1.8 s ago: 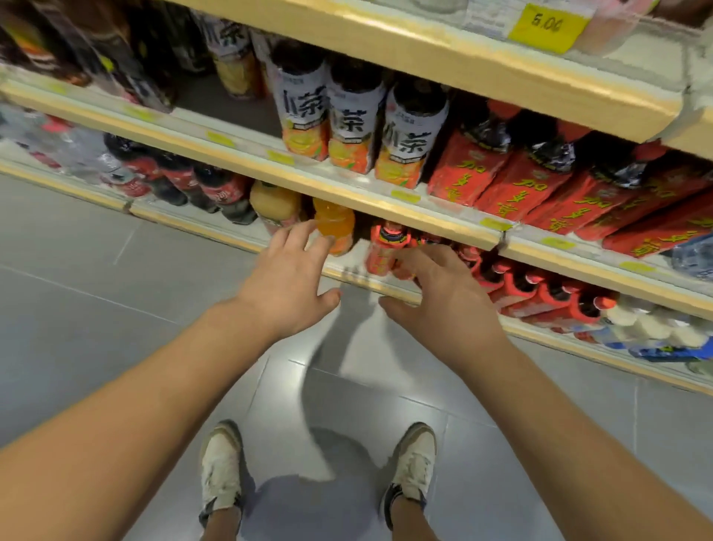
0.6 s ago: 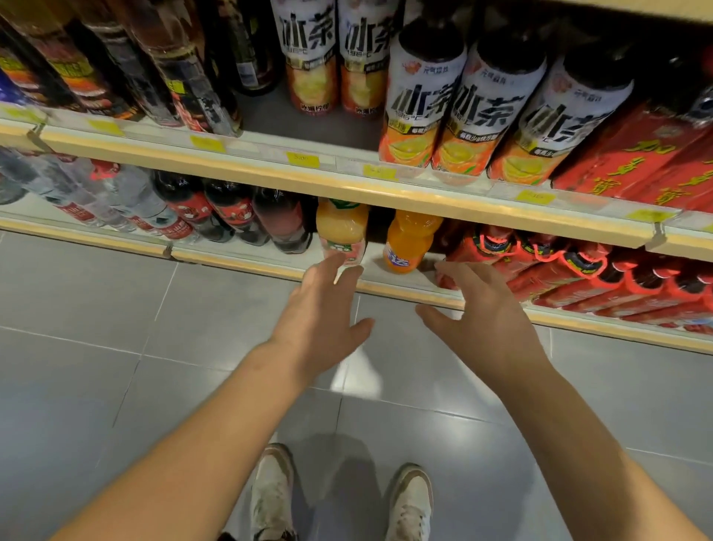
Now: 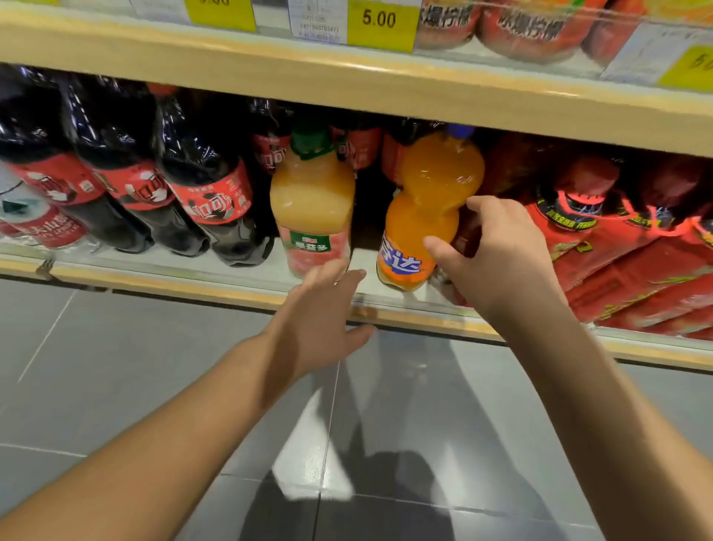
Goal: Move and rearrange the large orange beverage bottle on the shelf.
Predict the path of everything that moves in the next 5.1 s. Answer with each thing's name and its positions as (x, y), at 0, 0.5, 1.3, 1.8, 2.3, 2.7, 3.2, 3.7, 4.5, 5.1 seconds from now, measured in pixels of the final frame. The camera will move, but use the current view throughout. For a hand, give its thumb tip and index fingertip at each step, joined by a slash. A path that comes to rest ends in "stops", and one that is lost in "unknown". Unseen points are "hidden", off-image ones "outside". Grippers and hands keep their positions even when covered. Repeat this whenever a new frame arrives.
large orange soda bottle with blue cap: (424, 210) (424, 209) (435, 226) (462, 233) (442, 248) (572, 150) hidden hidden hidden hidden
left hand: (373, 324)/(360, 265) (397, 315)/(385, 263) (394, 337)/(370, 289) (402, 341)/(377, 299) (388, 358)/(368, 297) (448, 414)/(351, 237) unknown
right hand: (425, 238)/(463, 199) (395, 174)/(456, 203) (409, 205)/(480, 167) unknown

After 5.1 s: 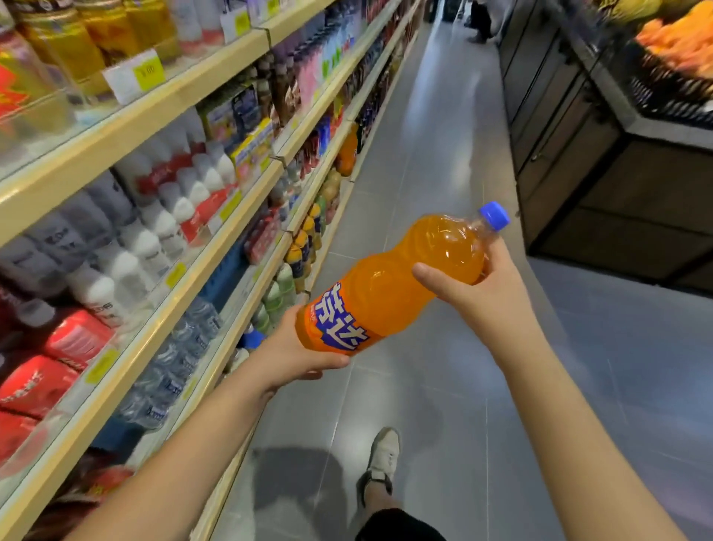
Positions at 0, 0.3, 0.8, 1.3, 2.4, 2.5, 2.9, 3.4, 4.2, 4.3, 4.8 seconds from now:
large orange soda bottle with blue cap: (394, 283) (455, 175) (471, 89) (471, 49) (431, 15) (426, 13) (408, 24) (402, 40) (372, 132) (370, 136) (361, 142)
left hand: (348, 360)/(322, 305) (400, 262)/(369, 227) (430, 166)/(412, 143) (442, 114)/(423, 109) (421, 70)/(400, 68) (418, 68)/(399, 64) (408, 79)/(382, 84) (408, 87)/(386, 100) (373, 166)/(357, 168) (370, 170)/(356, 169) (360, 170)/(347, 176)
right hand: (422, 265)/(457, 218) (470, 165)/(492, 134) (481, 83)/(502, 65) (476, 45)/(491, 31) (433, 19)/(433, 9) (426, 19)/(426, 8) (410, 24)/(400, 13) (404, 41)/(387, 32) (378, 133)/(362, 123) (376, 137)/(360, 126) (368, 146)/(353, 133)

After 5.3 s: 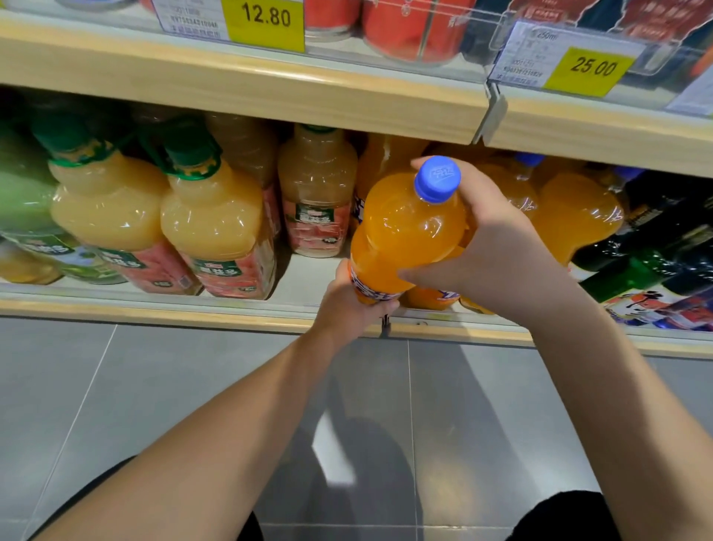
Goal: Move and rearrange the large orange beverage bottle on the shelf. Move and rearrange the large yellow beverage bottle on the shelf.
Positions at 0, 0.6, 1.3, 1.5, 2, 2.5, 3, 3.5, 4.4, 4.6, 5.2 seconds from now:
large orange soda bottle with blue cap: (401, 239) (393, 226) (392, 212) (392, 212) (394, 213) (392, 214) (392, 214) (392, 214) hidden hidden hidden
left hand: (402, 300)/(370, 263) (397, 295)/(359, 261) (390, 285)/(358, 262) (391, 282)/(358, 259) (391, 282)/(361, 259) (379, 284)/(360, 244) (250, 289)/(209, 136) unknown
right hand: (400, 282)/(423, 171) (390, 255)/(413, 173) (399, 182)/(437, 135) (397, 182)/(441, 138) (402, 182)/(443, 147) (416, 219)/(452, 167) (445, 262)/(423, 105) unknown

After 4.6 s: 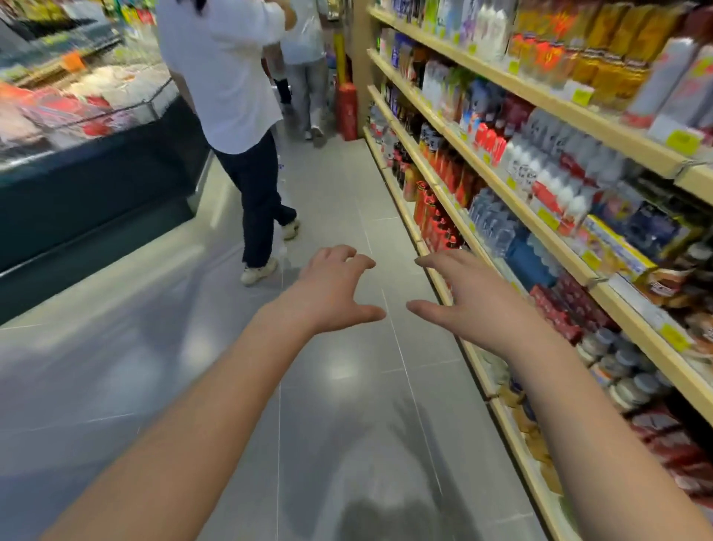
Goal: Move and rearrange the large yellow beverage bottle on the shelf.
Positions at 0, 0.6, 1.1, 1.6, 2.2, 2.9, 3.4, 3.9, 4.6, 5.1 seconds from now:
left hand: (384, 311)/(373, 258) (380, 189)/(369, 163) (359, 146)/(351, 130) (341, 116)/(340, 103) (357, 101)/(357, 94) (365, 97)/(369, 93) (377, 100)/(383, 99) (373, 100)/(385, 100) (376, 130)/(385, 132) (382, 179)/(391, 178)
right hand: (410, 299)/(416, 253) (401, 178)/(403, 157) (372, 139)/(373, 126) (352, 113)/(356, 105) (368, 101)/(374, 96) (372, 94)/(380, 91) (384, 99)/(391, 98) (378, 102)/(388, 103) (382, 129)/(392, 133) (394, 174)/(405, 176)

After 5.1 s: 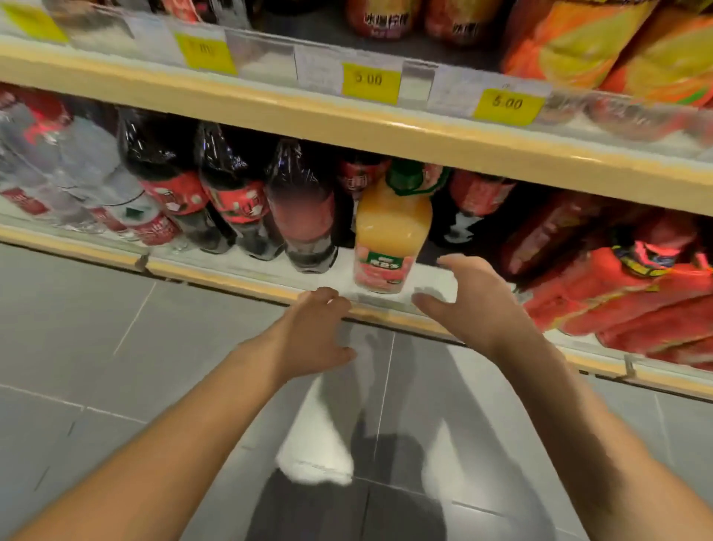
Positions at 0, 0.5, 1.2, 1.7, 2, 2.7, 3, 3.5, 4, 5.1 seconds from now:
large yellow juice bottle with green cap and handle: (391, 232) (391, 230) (401, 239) (429, 237) (433, 240) (456, 263) (483, 277) hidden hidden hidden
left hand: (354, 352)/(347, 303) (371, 335)/(360, 293) (368, 306)/(344, 276) (404, 292)/(384, 265) (409, 293)/(381, 259) (409, 317)/(386, 272) (419, 352)/(392, 285) unknown
right hand: (415, 297)/(439, 257) (386, 214)/(429, 232) (386, 220)/(395, 208) (430, 232)/(452, 217) (440, 234)/(460, 218) (512, 249)/(528, 240) (641, 247)/(641, 217) unknown

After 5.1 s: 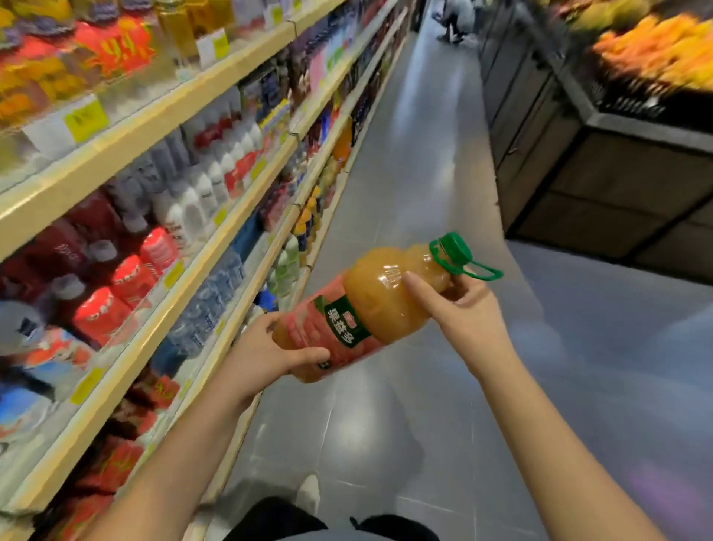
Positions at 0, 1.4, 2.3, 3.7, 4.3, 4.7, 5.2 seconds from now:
large yellow juice bottle with green cap and handle: (364, 309) (456, 104) (447, 65) (387, 70) (367, 121) (353, 146) (346, 155)
left hand: (330, 355)/(299, 315) (438, 125)/(416, 125) (439, 85)/(417, 88) (400, 85)/(382, 101) (377, 137)/(362, 147) (361, 164)/(355, 163) (353, 168)/(348, 174)
right hand: (409, 276)/(424, 254) (477, 82)/(486, 74) (462, 45)/(461, 41) (391, 49)/(381, 51) (374, 103)/(364, 104) (361, 136)/(355, 129) (354, 148)/(350, 141)

